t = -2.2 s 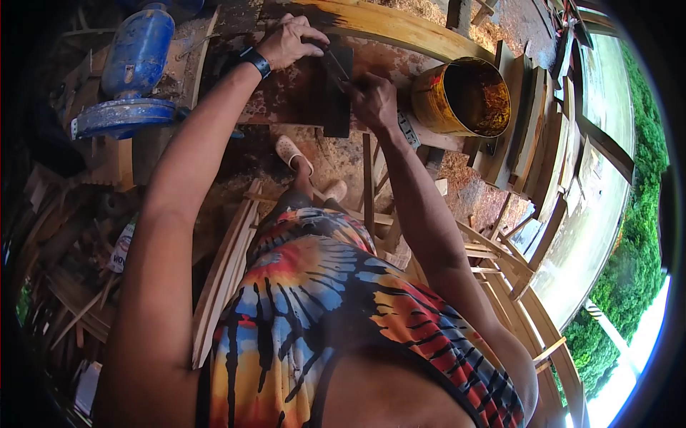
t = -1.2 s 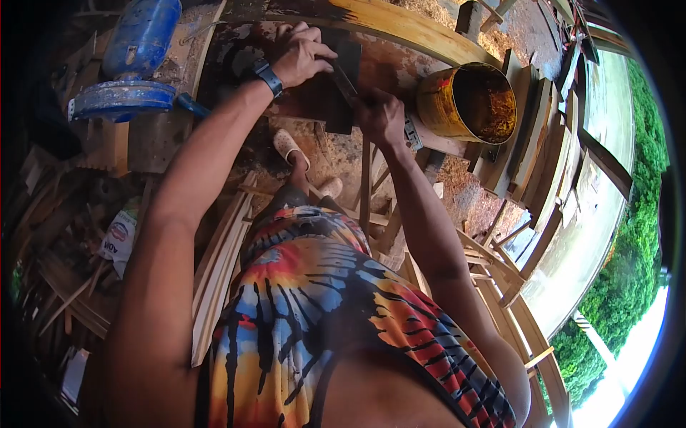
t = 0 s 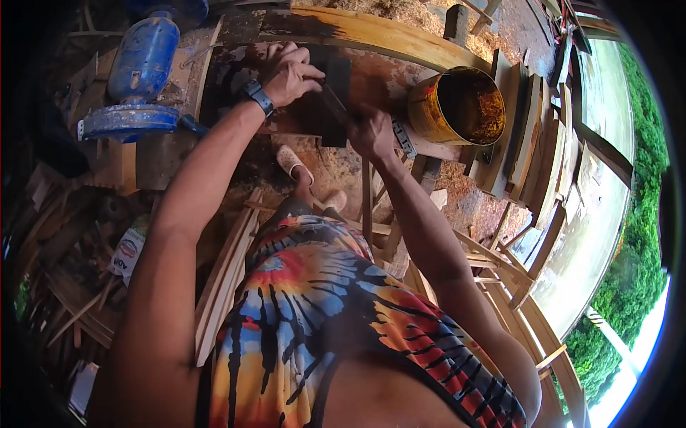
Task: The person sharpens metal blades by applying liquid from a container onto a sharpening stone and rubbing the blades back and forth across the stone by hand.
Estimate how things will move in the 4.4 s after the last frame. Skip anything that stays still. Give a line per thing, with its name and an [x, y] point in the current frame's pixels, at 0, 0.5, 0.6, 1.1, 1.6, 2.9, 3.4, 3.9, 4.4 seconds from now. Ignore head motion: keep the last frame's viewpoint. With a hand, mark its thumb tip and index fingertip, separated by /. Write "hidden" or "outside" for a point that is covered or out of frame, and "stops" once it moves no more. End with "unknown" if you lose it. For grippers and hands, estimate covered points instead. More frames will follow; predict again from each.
slotted metal planer blade: [333, 102] [333, 98] [337, 108] [333, 100] [338, 100] [392, 177] [404, 200] [398, 213] [421, 204]
left hand: [319, 89]/[321, 77] [321, 86]/[323, 74] [324, 95]/[327, 82] [319, 88]/[322, 77] [321, 85]/[323, 73] [379, 192]/[376, 186] [391, 214]/[392, 205] [390, 197]/[390, 187] [404, 233]/[404, 223]
right hand: [345, 116]/[349, 113] [345, 117]/[352, 117] [347, 123]/[353, 123] [346, 115]/[349, 114] [347, 117]/[352, 116] [389, 211]/[387, 204] [395, 226]/[395, 223] [396, 237]/[401, 234] [412, 229]/[416, 228]

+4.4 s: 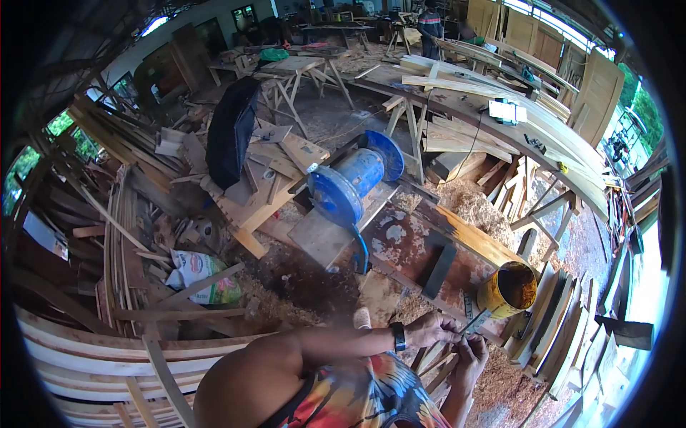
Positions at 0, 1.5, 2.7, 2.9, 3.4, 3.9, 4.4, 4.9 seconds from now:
slotted metal planer blade: [473, 323] [467, 312] [459, 278] [467, 277] [447, 267] [447, 288] [458, 295] [470, 301]
left hand: [457, 341]/[457, 339] [452, 317]/[450, 322] [459, 279]/[452, 280] [469, 277]/[462, 278] [447, 273]/[444, 269] [452, 276]/[450, 278] [458, 274]/[455, 277] [458, 304]/[459, 310]
right hand: [463, 339]/[465, 339] [461, 322]/[460, 322] [504, 278]/[503, 283] [484, 264]/[482, 270] [449, 281]/[450, 282] [452, 301]/[455, 297] [455, 319]/[458, 315] [468, 319]/[472, 316]

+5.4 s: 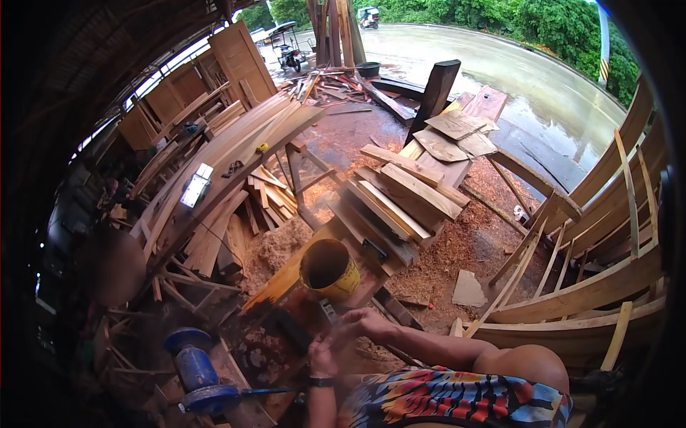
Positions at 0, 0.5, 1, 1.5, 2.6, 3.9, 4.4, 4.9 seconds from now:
slotted metal planer blade: [329, 315] [327, 325] [336, 325] [334, 318] [312, 332] [313, 339] [315, 340] [319, 340]
left hand: [331, 331]/[332, 329] [325, 333]/[323, 333] [327, 334]/[330, 331] [338, 337]/[339, 332] [319, 346]/[314, 339] [297, 335]/[297, 339] [302, 338]/[302, 331] [307, 341]/[307, 334]
right hand: [340, 330]/[338, 325] [345, 342]/[342, 337] [345, 338]/[343, 333] [341, 329]/[341, 325] [324, 327]/[320, 332] [323, 340]/[318, 335] [327, 344]/[329, 341] [328, 345]/[333, 340]

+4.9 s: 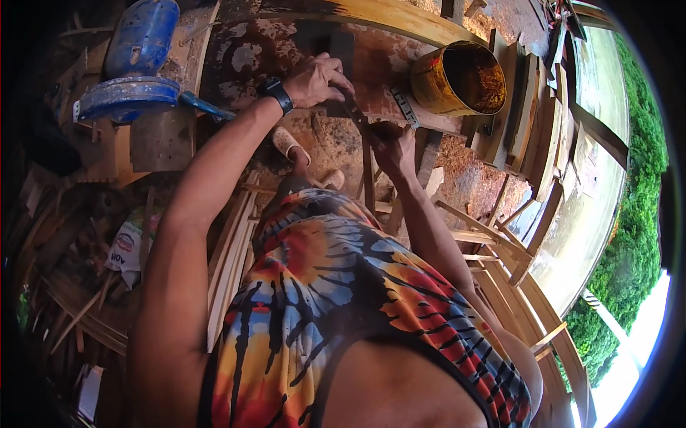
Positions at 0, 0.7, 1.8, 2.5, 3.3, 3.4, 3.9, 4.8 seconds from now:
slotted metal planer blade: [356, 113] [353, 91] [347, 81] [345, 82] [355, 119] [352, 108] [357, 125] [385, 162]
left hand: [341, 99]/[350, 91] [337, 76]/[345, 70] [333, 66]/[341, 59] [326, 62]/[334, 55] [337, 97]/[344, 91] [335, 87]/[342, 82] [340, 103]/[346, 96] [365, 156]/[391, 130]
right hand: [364, 133]/[369, 130] [364, 105]/[367, 104] [360, 96]/[363, 99] [351, 93]/[358, 95] [362, 131]/[369, 135] [359, 122]/[367, 125] [366, 140]/[372, 144] [392, 182]/[397, 189]

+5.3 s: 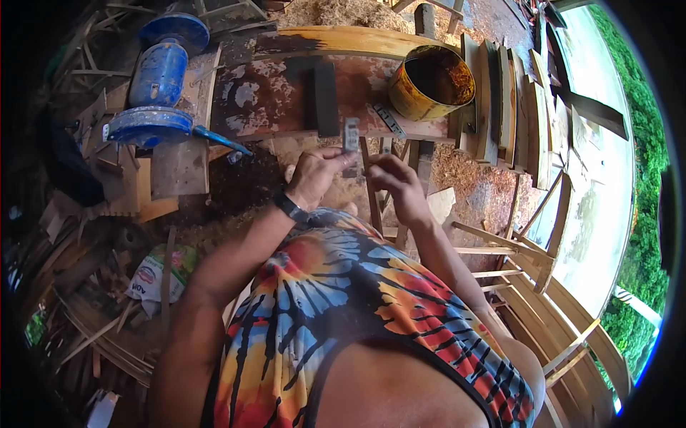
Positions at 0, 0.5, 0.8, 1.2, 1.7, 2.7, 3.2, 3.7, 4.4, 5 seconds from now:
slotted metal planer blade: [352, 140] [375, 157] [378, 169] [391, 186] [392, 191] [376, 176] [366, 161] stops
left hand: [354, 153]/[359, 152] [367, 187]/[372, 179] [368, 187]/[369, 180] [387, 176]/[386, 177] [379, 152]/[381, 161] [366, 162]/[377, 178] [350, 145]/[363, 158] [354, 138]/[364, 152] [350, 140]/[364, 156] [350, 142]/[364, 156]
right hand: [375, 166]/[370, 166] [376, 183]/[373, 182] [380, 193]/[379, 191] [392, 209]/[392, 205] [397, 214]/[394, 210] [382, 197]/[378, 194] [374, 181]/[372, 181] stops

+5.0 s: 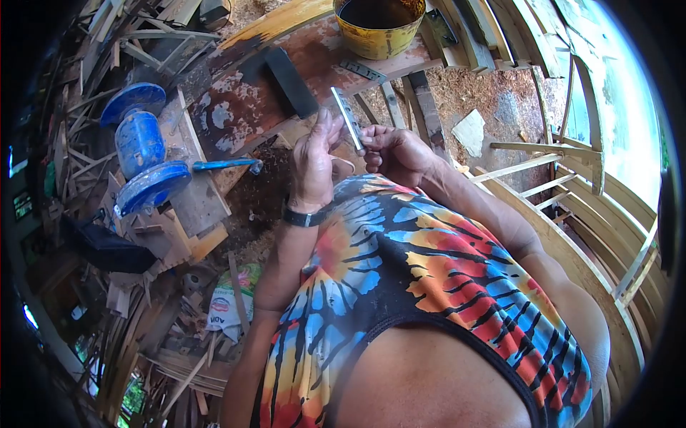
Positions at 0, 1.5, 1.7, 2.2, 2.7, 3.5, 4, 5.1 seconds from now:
slotted metal planer blade: [347, 120] [349, 109] [352, 109] [351, 113] [362, 106] [356, 104] [352, 103] [363, 112]
left hand: [313, 113]/[343, 118] [351, 131]/[358, 122] [357, 136]/[363, 123] [345, 135]/[354, 126] [351, 144]/[358, 122] [347, 128]/[343, 131] [365, 135]/[371, 115] [365, 143]/[369, 115]
right hand: [365, 139]/[362, 136] [364, 133]/[362, 131] [367, 132]/[364, 131] [364, 133]/[361, 131] [368, 128]/[364, 126] [362, 127]/[364, 130] [367, 132]/[372, 122] [383, 142]/[390, 133]

